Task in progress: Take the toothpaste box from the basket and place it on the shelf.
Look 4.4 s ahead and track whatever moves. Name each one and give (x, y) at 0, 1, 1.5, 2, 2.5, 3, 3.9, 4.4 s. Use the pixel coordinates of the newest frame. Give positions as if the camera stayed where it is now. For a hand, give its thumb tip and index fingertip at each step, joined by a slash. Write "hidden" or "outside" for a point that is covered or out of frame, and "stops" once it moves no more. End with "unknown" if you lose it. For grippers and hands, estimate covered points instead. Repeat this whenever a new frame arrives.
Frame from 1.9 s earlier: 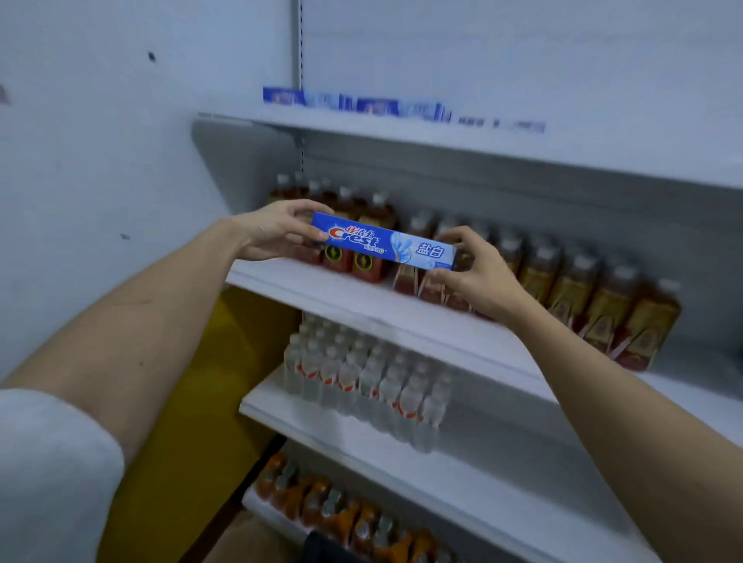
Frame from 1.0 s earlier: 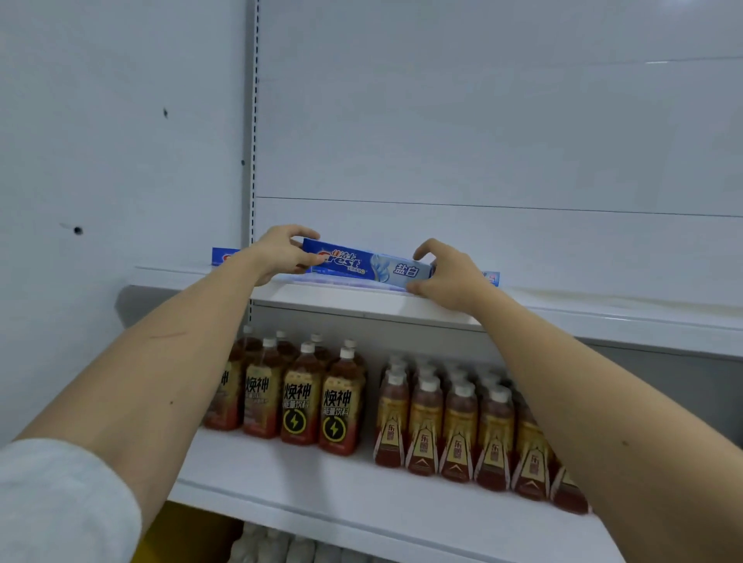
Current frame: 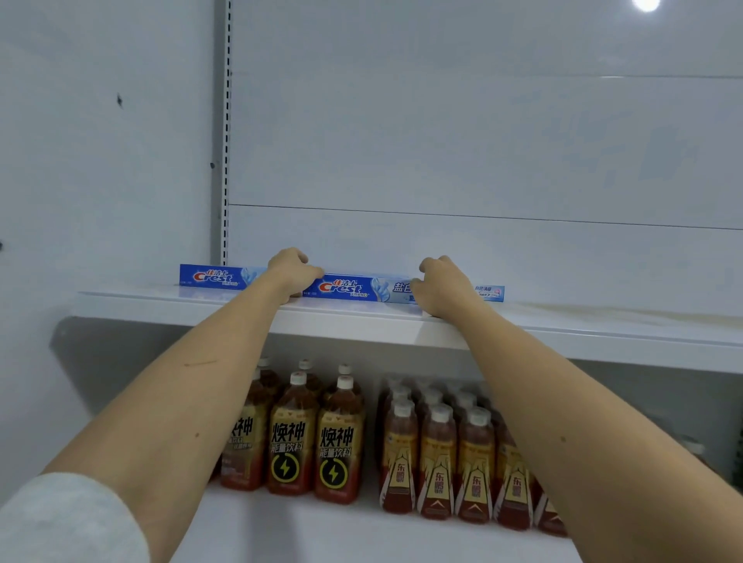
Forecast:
left hand: (320, 272)/(307, 269) (419, 382)/(408, 365) outside outside outside outside outside outside
right hand: (421, 279)/(425, 273) (563, 409)/(516, 392) outside outside outside outside outside outside

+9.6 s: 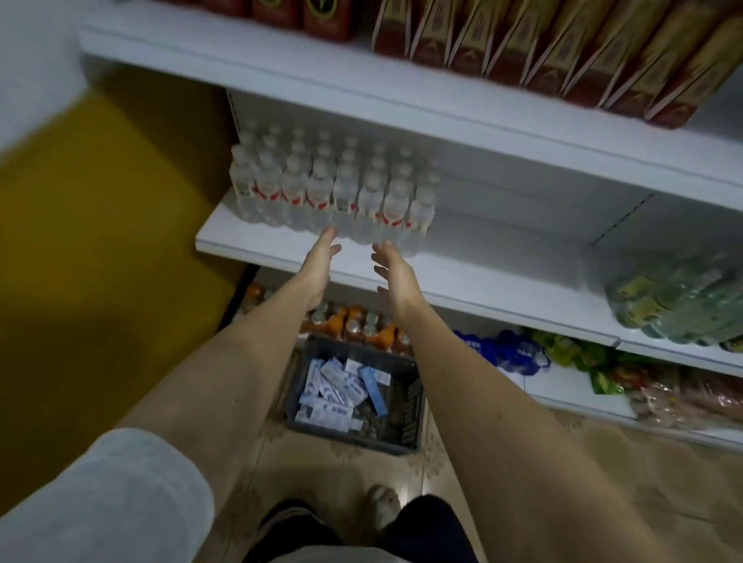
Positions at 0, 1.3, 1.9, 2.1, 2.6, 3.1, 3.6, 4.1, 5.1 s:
blue Crest toothpaste box: (373, 390) (373, 384) (368, 387) (370, 381) (357, 354) (348, 291) (297, 276) outside hidden
left hand: (333, 223)/(337, 230) (374, 388)/(370, 389) (377, 388)/(371, 391) (376, 386)/(374, 385) (358, 363)/(367, 357) (333, 285)/(351, 293) (308, 258)/(317, 274) outside outside
right hand: (384, 241)/(373, 245) (383, 398)/(381, 392) (390, 404)/(379, 386) (391, 385)/(384, 382) (394, 364)/(388, 362) (378, 325)/(372, 323) (362, 245)/(352, 230) (449, 68)/(456, 15) outside

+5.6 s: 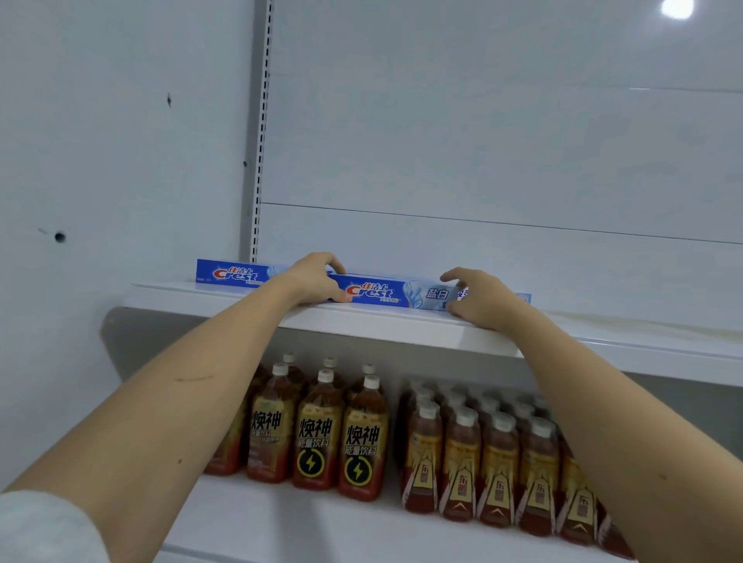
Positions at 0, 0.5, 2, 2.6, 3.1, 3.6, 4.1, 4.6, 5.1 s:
left hand: (352, 295)/(344, 274) (335, 254)/(327, 243) outside outside outside outside outside outside outside
right hand: (453, 302)/(441, 280) (479, 278)/(462, 264) outside outside outside outside outside outside outside

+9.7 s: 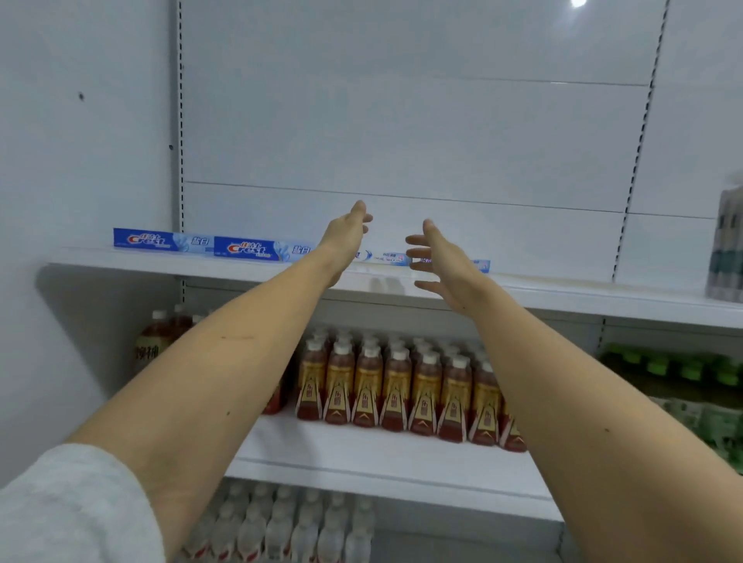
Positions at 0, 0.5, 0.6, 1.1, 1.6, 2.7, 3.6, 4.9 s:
left hand: (360, 207)/(375, 223) (306, 455)/(329, 455) (282, 505)/(306, 504) outside outside outside outside outside
right hand: (426, 225)/(403, 245) (396, 433)/(362, 448) (376, 479)/(343, 493) outside outside outside outside (325, 562)/(325, 558)

